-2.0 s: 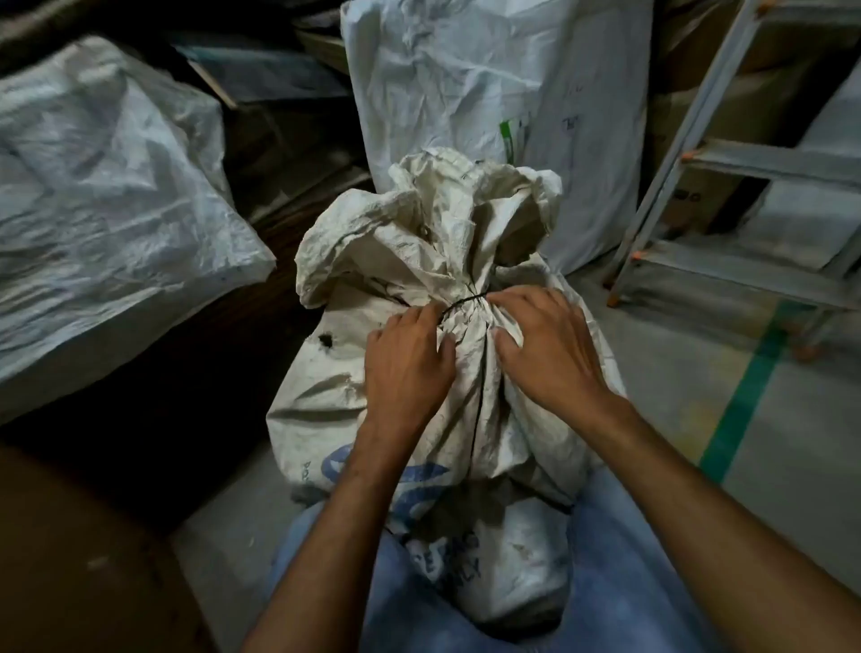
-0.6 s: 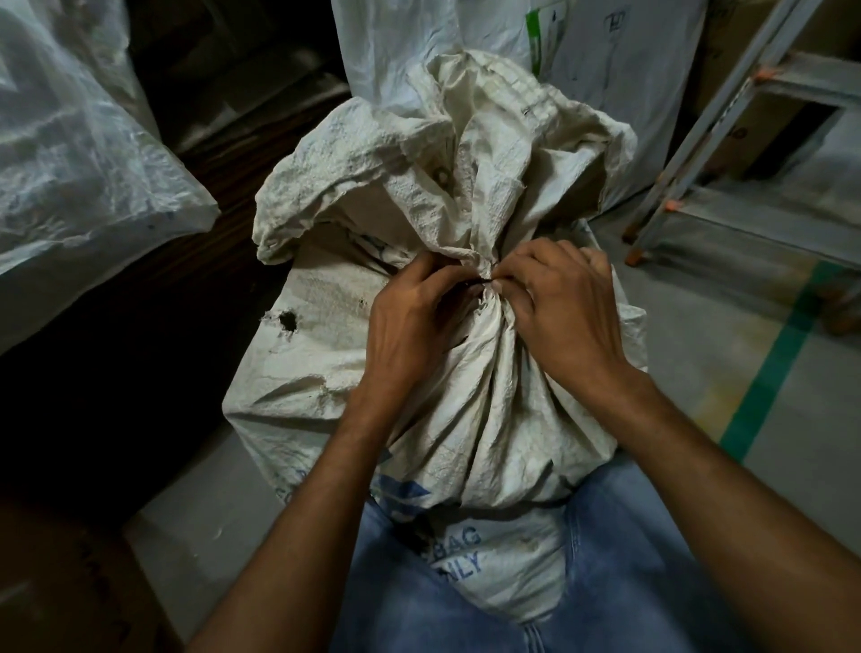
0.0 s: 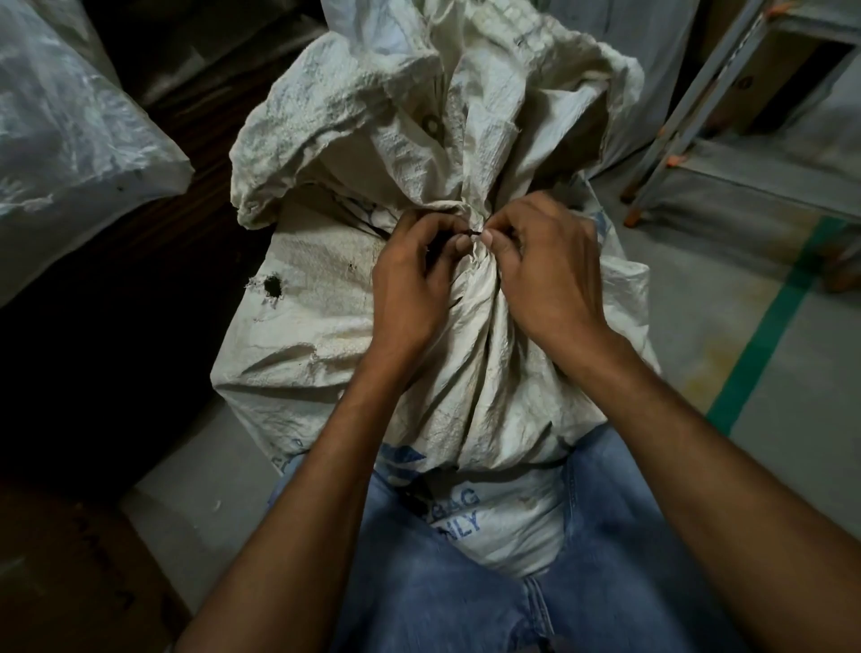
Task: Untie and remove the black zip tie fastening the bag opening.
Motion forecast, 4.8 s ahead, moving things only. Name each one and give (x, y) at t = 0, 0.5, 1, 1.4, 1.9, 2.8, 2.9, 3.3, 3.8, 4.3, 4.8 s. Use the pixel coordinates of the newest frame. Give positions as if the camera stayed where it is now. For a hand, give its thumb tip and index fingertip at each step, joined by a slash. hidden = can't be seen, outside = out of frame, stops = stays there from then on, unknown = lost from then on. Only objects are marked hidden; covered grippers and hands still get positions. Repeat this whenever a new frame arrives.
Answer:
black zip tie: (476, 233) (474, 233) (479, 231) hidden hidden (307, 184) (318, 180) (357, 110) hidden hidden hidden
white woven bag with blue print: (444, 303) (446, 303) (444, 302) (443, 303) (459, 314) stops
left hand: (465, 235)/(462, 232) (458, 239)/(458, 233) (447, 241)/(450, 235) (424, 222)/(430, 217) (410, 217)/(413, 208) unknown
right hand: (485, 233)/(490, 233) (483, 233)/(491, 234) (497, 235)/(499, 234) (498, 239)/(495, 225) (495, 240)/(498, 190) (352, 251)/(363, 164) (360, 224)/(393, 142) (362, 193)/(358, 182) unknown

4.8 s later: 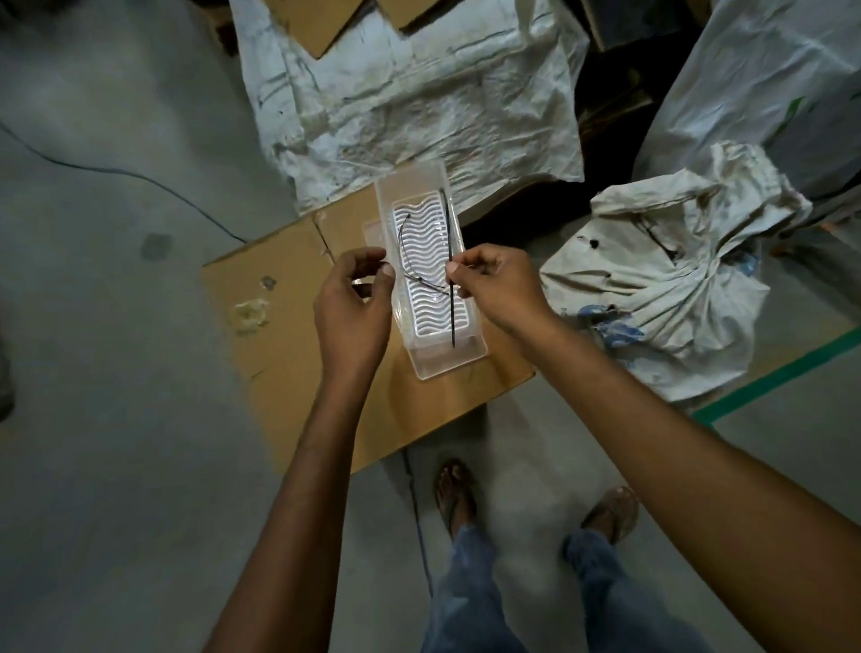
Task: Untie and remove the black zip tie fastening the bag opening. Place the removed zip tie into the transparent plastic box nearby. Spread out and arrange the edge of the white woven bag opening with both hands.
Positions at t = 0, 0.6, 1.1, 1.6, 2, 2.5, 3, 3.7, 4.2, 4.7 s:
white woven bag with blue print: (666, 276) (666, 276) (666, 276) (666, 276) (666, 276) (666, 276) (670, 270) (669, 268) (684, 264) (772, 264)
left hand: (384, 266)/(385, 254) (394, 247)/(391, 233) (610, 288)/(602, 263) (814, 329)/(797, 301) (787, 293)/(774, 271) (768, 214)/(758, 196) (725, 186)/(718, 175) (727, 178)/(714, 160) (741, 179)/(745, 174) outside
right hand: (450, 269)/(450, 269) (487, 249)/(497, 227) (694, 308)/(698, 275) outside (851, 307)/outside (807, 238)/(815, 212) (776, 203)/(791, 189) (765, 185)/(795, 168) (793, 190)/(801, 172) outside

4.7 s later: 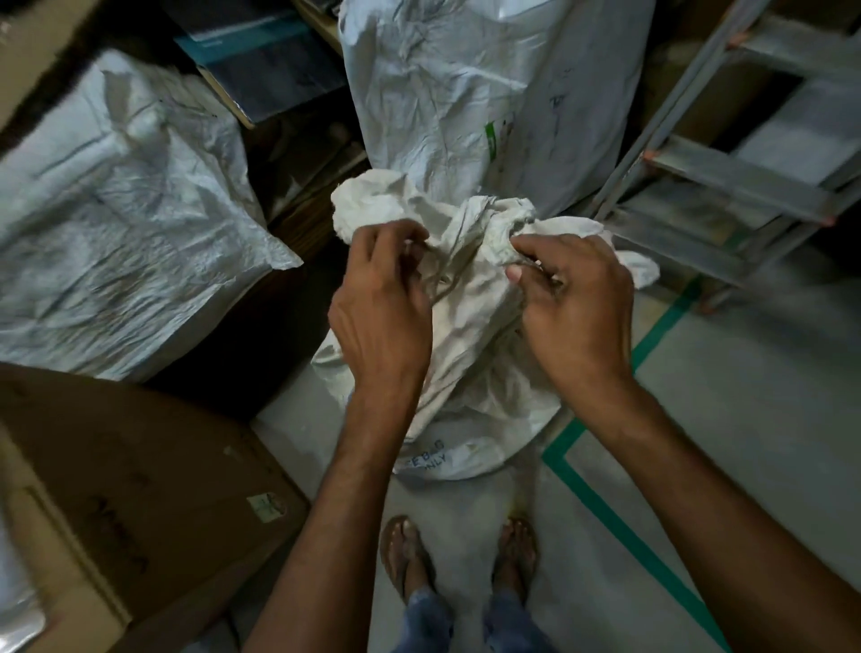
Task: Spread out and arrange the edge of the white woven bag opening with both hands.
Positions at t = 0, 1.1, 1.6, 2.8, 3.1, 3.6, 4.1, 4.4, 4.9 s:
white woven bag with blue print: (468, 330) (445, 371) (448, 369) (448, 363) (444, 364) (448, 381) (444, 362) (444, 367) (438, 367)
left hand: (402, 255)/(412, 228) (415, 353)/(407, 377) (428, 390)/(423, 331) (461, 398)/(434, 351) (423, 362)/(438, 339) (445, 423)/(445, 369) (419, 420)/(420, 418) (445, 465)/(450, 412) (415, 421)/(425, 410)
right hand: (519, 272)/(515, 238) (490, 444)/(466, 410) (509, 405)/(489, 392) (489, 390)/(485, 359) (495, 348)/(495, 355) (482, 400)/(474, 388) (455, 451)/(461, 435) (454, 452)/(443, 425) (456, 441)/(462, 428)

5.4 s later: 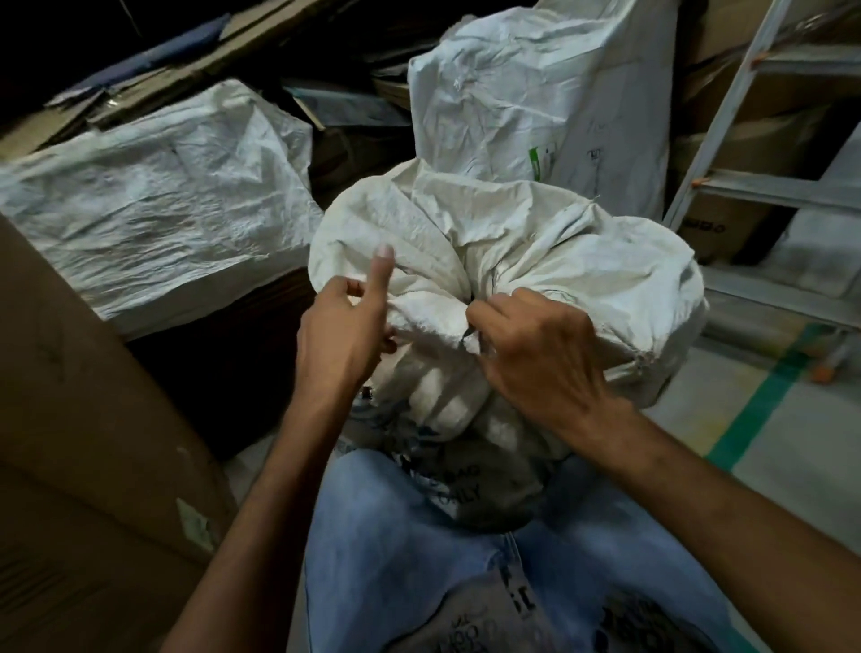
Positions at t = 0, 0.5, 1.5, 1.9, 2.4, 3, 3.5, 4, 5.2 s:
white woven bag with blue print: (491, 330) (474, 341) (484, 353) (481, 339) (478, 332) (479, 348) (485, 356) (485, 336) (496, 313)
left hand: (390, 248)/(382, 290) (385, 294)/(351, 282) (397, 313)/(412, 300) (427, 284)/(430, 241) (431, 266)/(433, 203) (453, 291)/(437, 278) (441, 315)/(453, 306) (504, 360)/(480, 319) (569, 353)/(546, 313)
right hand: (497, 331)/(489, 334) (427, 374)/(435, 352) (514, 301)/(486, 254) (469, 275)/(473, 240) (500, 161)/(492, 174) (467, 269)/(476, 254) (504, 318)/(468, 270) (544, 309)/(526, 307) (629, 287)/(626, 279)

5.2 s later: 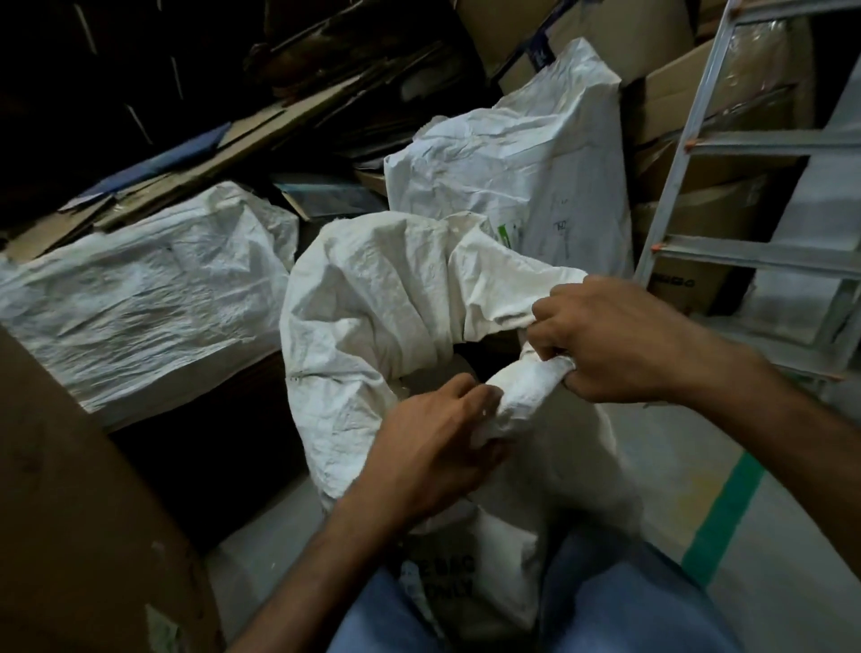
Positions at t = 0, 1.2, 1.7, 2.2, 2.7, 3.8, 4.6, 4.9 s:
white woven bag with blue print: (451, 404) (437, 416) (435, 392) (442, 396) (438, 409) (429, 401) (430, 425) (441, 419)
left hand: (519, 443)/(499, 401) (360, 326)/(328, 287) (340, 293)/(349, 302) (386, 325)/(368, 285) (361, 330)/(372, 319) (342, 314)/(326, 302) (338, 356)/(343, 351) (389, 352)/(360, 315)
right hand: (572, 373)/(566, 368) (383, 296)/(380, 293) (382, 327)/(367, 287) (404, 293)/(387, 285) (401, 329)/(400, 299) (359, 289)/(376, 298) (390, 330)/(358, 316) (379, 323)/(381, 329)

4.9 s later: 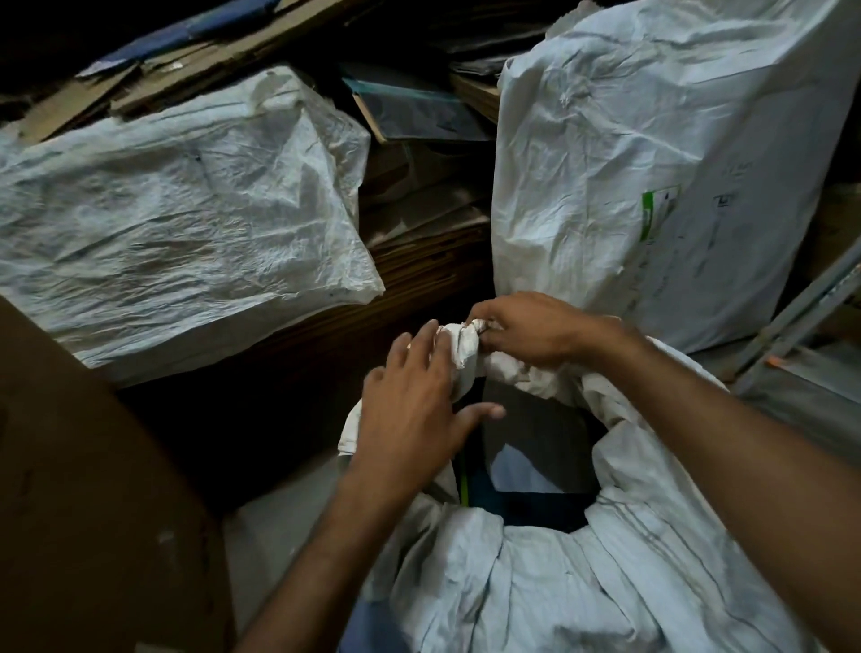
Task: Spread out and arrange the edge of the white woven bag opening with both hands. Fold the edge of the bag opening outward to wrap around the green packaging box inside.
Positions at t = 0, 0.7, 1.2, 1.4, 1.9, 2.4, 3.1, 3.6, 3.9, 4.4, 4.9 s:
white woven bag with blue print: (552, 518) (539, 511) (572, 505) (591, 499) (604, 484) (604, 482) (592, 486) (606, 486) (592, 482) (586, 475) (604, 532)
left hand: (487, 393)/(450, 322) (415, 368)/(419, 363) (574, 340)/(575, 302) (559, 322)/(561, 276) (644, 355)/(646, 328) (647, 347)/(664, 295) (652, 362)/(642, 359) (679, 439)/(745, 386) (690, 375)/(686, 367) (731, 421)/(717, 384) (732, 641)/(697, 597)
right hand: (473, 335)/(473, 341) (564, 388)/(575, 336) (628, 426)/(679, 359) (694, 392)/(700, 392) (721, 359)/(751, 336) (729, 400)/(721, 389) (656, 414)/(741, 375) (770, 463)/(757, 456) (714, 423)/(781, 400) (740, 496)/(734, 445) (757, 544)/(766, 460)

